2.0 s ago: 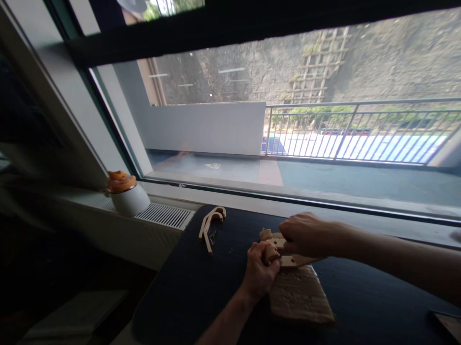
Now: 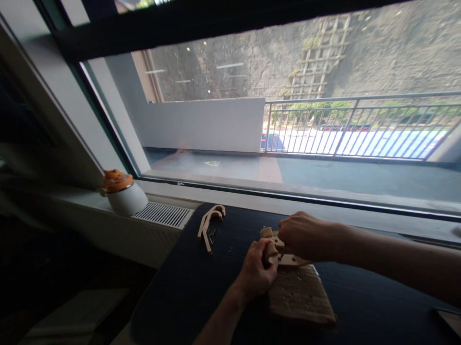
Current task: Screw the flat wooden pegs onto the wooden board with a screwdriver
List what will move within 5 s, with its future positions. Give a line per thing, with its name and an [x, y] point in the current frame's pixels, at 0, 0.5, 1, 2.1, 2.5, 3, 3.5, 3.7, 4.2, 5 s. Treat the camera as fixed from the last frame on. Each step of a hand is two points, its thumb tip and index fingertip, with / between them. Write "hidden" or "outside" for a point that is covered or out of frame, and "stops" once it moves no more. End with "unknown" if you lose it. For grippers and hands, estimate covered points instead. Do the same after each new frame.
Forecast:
left hand: [273, 265]/[276, 245] [271, 261]/[269, 242] [279, 274]/[280, 257] stops
right hand: [286, 247]/[291, 249] [282, 247]/[288, 248] [299, 245]/[295, 249] [287, 245]/[292, 248] [292, 244]/[295, 250] [290, 247]/[295, 253] [291, 247]/[296, 255] [289, 247]/[296, 255] [294, 246]/[295, 252] [290, 246]/[299, 250]

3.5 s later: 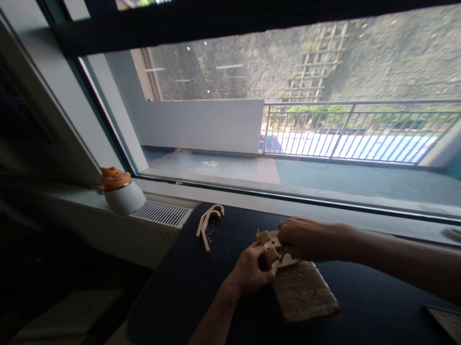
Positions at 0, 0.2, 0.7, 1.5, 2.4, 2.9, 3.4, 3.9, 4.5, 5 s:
right hand: [290, 246]/[295, 254] [288, 246]/[295, 254] [293, 245]/[294, 251] [289, 245]/[298, 249] [294, 250]/[288, 248] [291, 246]/[292, 250] [297, 243]/[301, 251] [301, 244]/[298, 252] [295, 244]/[294, 252] [292, 244]/[294, 251]

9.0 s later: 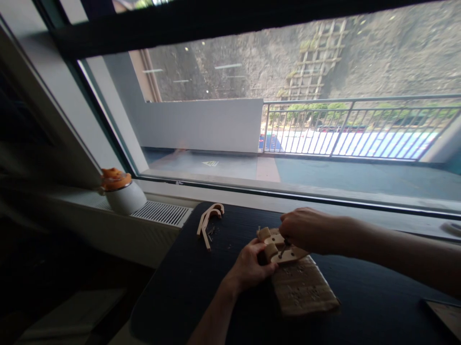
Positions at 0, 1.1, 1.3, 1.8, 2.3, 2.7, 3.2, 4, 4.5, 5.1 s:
right hand: [294, 237]/[297, 245] [298, 240]/[296, 246] [293, 236]/[292, 241] [295, 234]/[291, 242] [296, 236]/[291, 243] [291, 237]/[293, 245] [294, 236]/[293, 244] [286, 234]/[291, 238] [298, 233]/[294, 240] [293, 236]/[292, 243]

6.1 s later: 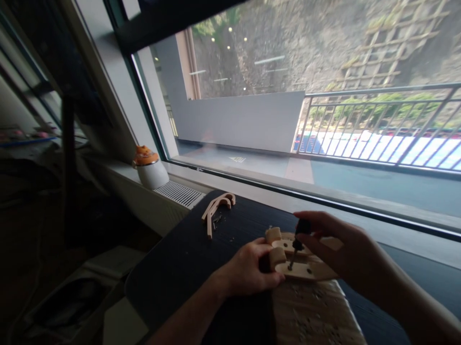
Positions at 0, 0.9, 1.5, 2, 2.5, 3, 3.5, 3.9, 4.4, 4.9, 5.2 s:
left hand: [284, 279]/[287, 265] [284, 279]/[287, 264] [296, 242]/[289, 228] [318, 259]/[309, 252] [312, 253]/[303, 252] [315, 255]/[299, 252] [315, 257]/[303, 256] [316, 257]/[305, 257] [318, 253]/[304, 254] [316, 253]/[307, 253] [315, 255]/[302, 253]
right hand: [300, 234]/[295, 218] [308, 233]/[300, 221] [312, 234]/[298, 221] [316, 235]/[302, 229] [313, 233]/[303, 226] [312, 234]/[301, 227] [312, 237]/[298, 230] [310, 235]/[302, 230] [313, 230]/[301, 223] [312, 225]/[308, 221] [310, 229]/[300, 228]

